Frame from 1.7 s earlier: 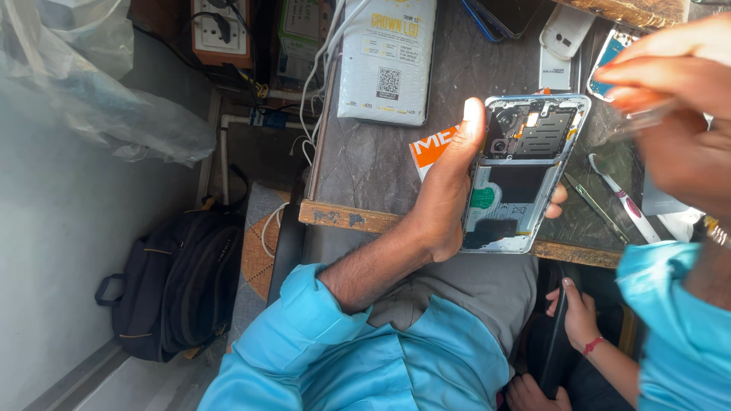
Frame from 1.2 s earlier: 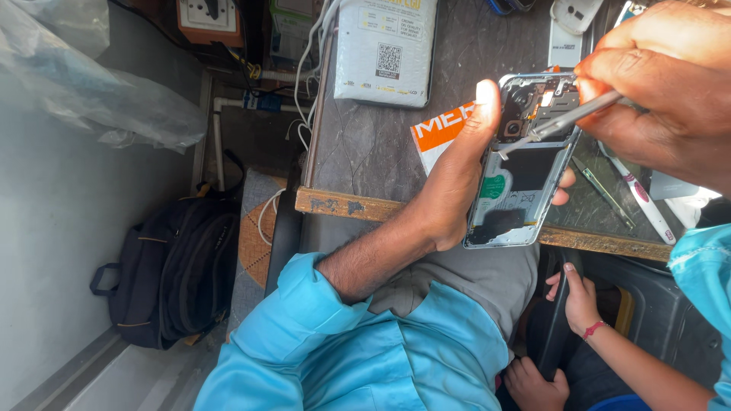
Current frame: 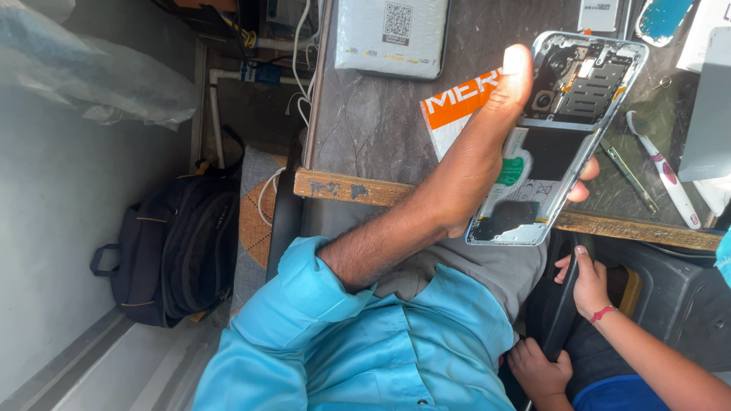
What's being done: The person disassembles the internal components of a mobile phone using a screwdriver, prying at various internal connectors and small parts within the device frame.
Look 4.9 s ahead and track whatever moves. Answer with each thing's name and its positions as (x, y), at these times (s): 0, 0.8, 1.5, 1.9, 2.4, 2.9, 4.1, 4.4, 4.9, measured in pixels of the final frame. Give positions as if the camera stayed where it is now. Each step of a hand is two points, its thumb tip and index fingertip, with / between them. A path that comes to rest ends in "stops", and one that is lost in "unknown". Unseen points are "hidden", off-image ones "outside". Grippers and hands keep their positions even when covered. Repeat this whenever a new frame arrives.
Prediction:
opened smartphone: (554, 142) (555, 149) (545, 151) (548, 161) (544, 161) (540, 160) (538, 159) stops
thin metal pry tool: (618, 110) outside outside (727, 222) (598, 164) (586, 167) (589, 181) stops
left hand: (515, 62)/(597, 103) (505, 48)/(616, 106) (485, 49)/(607, 110) (489, 64)/(607, 112) (501, 69)/(563, 90) (503, 70)/(563, 97) (504, 71)/(570, 93) (496, 73)/(557, 71) (504, 71)/(562, 82)
right hand: (581, 243)/(559, 262) outside (581, 240)/(563, 261) (706, 212)/(659, 185) (562, 161)/(566, 119) (563, 157)/(554, 128) (562, 147)/(552, 115) (552, 156)/(544, 121) (544, 148)/(550, 128)

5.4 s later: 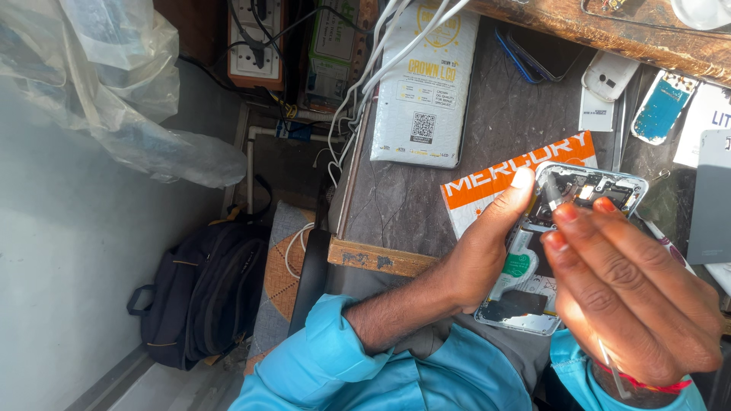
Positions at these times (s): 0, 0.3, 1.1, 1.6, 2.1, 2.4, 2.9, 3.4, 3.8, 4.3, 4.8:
thin metal pry tool: (585, 291) (585, 294) (587, 289) (598, 289) (595, 278) (585, 279) (596, 289) (589, 280) (719, 331) (653, 198) (600, 169)
left hand: (518, 179)/(566, 176) (517, 179)/(563, 180) (516, 179)/(563, 184) (518, 179)/(564, 185) (518, 177)/(566, 184) (517, 177)/(564, 183) (519, 177)/(568, 187) (520, 178)/(570, 187) (520, 179)/(581, 215) (530, 183)/(587, 214) (534, 185)/(579, 209)
right hand: (565, 238)/(558, 230) (550, 244)/(556, 242) (562, 243)/(560, 234) (561, 235)/(569, 230) (563, 225)/(567, 218) (559, 233)/(559, 224) (565, 232)/(571, 226) (567, 230)/(569, 226) (591, 234)/(608, 215) (578, 202)/(574, 174) (583, 295)/(578, 301)

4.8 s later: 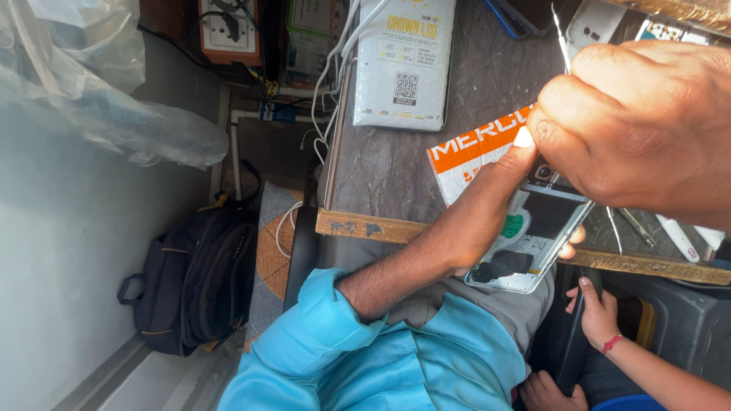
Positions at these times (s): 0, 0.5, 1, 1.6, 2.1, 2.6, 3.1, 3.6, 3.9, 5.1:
opened smartphone: (541, 212) (538, 205) (538, 208) (530, 212) (528, 214) (541, 203) (525, 198) (536, 190) (535, 194) (538, 180)
thin metal pry tool: (588, 131) (652, 134) (664, 158) (610, 144) (656, 192) (642, 206) (610, 237) (567, 247) (557, 245) (538, 244)
left hand: (524, 140)/(570, 163) (519, 138)/(572, 167) (513, 140)/(567, 158) (514, 139)/(568, 175) (511, 141)/(568, 176) (508, 135)/(573, 171) (462, 129)/(547, 123) (473, 126)/(553, 128) (484, 121)/(554, 122) (478, 129)/(555, 122)
right hand: (577, 258)/(572, 265) (580, 273)/(564, 289) (575, 274)/(560, 291) (574, 277)/(557, 293) (574, 274)/(558, 290) (574, 273)/(557, 290) (616, 243)/(598, 218) (527, 211)/(534, 196) (523, 217)/(527, 200) (522, 206)/(523, 189)

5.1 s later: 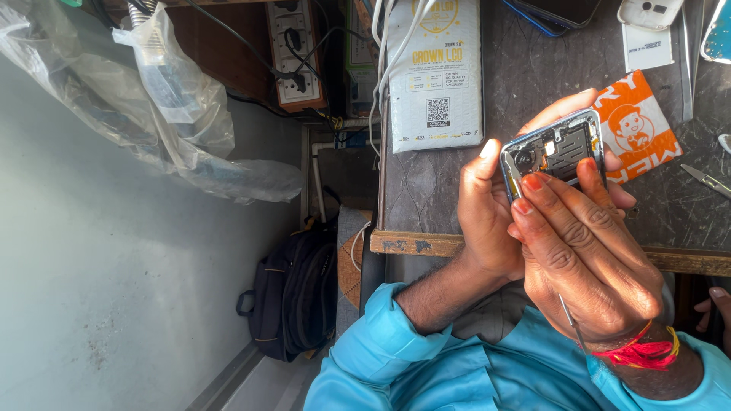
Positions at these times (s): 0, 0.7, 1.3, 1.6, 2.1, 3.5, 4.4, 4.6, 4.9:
thin metal pry tool: (548, 257) (559, 252) (550, 259) (543, 259) (543, 262) (534, 256) (543, 248) (541, 259) (542, 275)
left hand: (487, 148)/(573, 127) (485, 150)/(569, 132) (489, 155)/(572, 135) (485, 151)/(568, 130) (479, 152)/(563, 129) stops
right hand: (534, 219)/(522, 204) (537, 210)/(535, 201) (526, 220)/(521, 209) (530, 215)/(518, 202) (521, 211)/(521, 202) (522, 210)/(513, 194) (526, 195)/(526, 186) (521, 208)/(523, 198) (522, 230)/(523, 219)

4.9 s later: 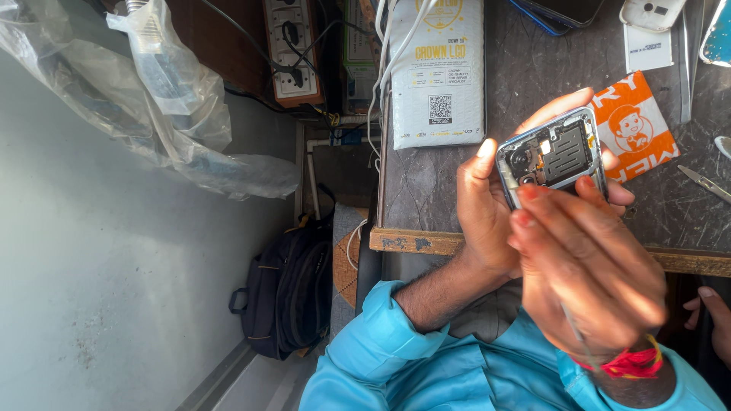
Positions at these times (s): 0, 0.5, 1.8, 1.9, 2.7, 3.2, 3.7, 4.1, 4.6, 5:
opened smartphone: (560, 186) (550, 216) (550, 210) (545, 205) (561, 209) (575, 219) (566, 223) stops
thin metal pry tool: (551, 272) (534, 178) (601, 196) (659, 168) outside (695, 154) (660, 121) (649, 135) (648, 136) (650, 153)
left hand: (482, 145)/(568, 125) (481, 145)/(560, 154) (497, 141)/(570, 163) (493, 140)/(571, 156) (495, 127)/(592, 141) (512, 131)/(607, 154) (509, 140)/(564, 154) stops
right hand: (531, 226)/(532, 215) (538, 159)/(520, 139) (659, 292)/(696, 289) (657, 295)/(696, 289) (658, 260)/(674, 248) (609, 176)/(620, 148) (566, 142)/(587, 127) (563, 158)/(580, 139) (568, 157)/(586, 140) (568, 163)/(587, 146)

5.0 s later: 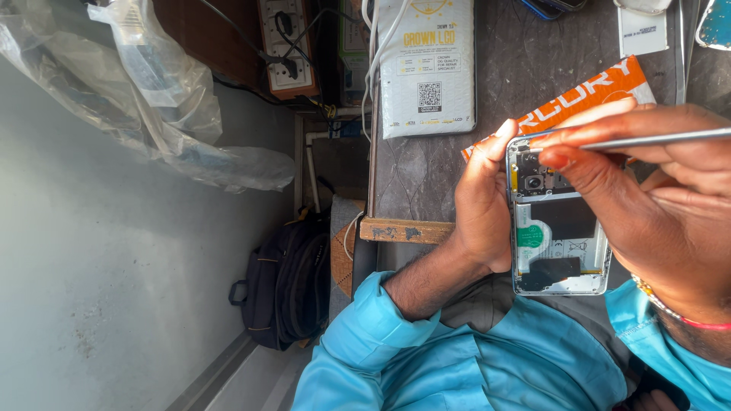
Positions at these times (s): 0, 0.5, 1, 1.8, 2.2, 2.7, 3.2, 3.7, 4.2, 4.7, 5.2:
thin metal pry tool: (634, 142) (637, 153) (644, 186) (645, 154) (644, 153) (642, 159) (637, 169) (638, 171) (635, 178) (643, 174) (640, 175)
left hand: (502, 133)/(557, 145) (503, 134)/(557, 146) (508, 134)/(579, 141) (506, 135)/(563, 147) (503, 139)/(557, 151) (505, 139)/(560, 151) (505, 139)/(559, 152) (506, 140)/(558, 154) (504, 140)/(556, 150) (503, 136)/(564, 152) (502, 139)/(556, 154)
right hand: (554, 153)/(573, 136) (556, 163)/(576, 149) (570, 192)/(583, 171) (568, 181)/(577, 161) (557, 184)/(579, 156) (549, 181)/(566, 159) (543, 195)/(554, 172) (539, 199)/(554, 177) (534, 208)/(545, 186) (561, 192)/(573, 174) (548, 196)/(563, 174)

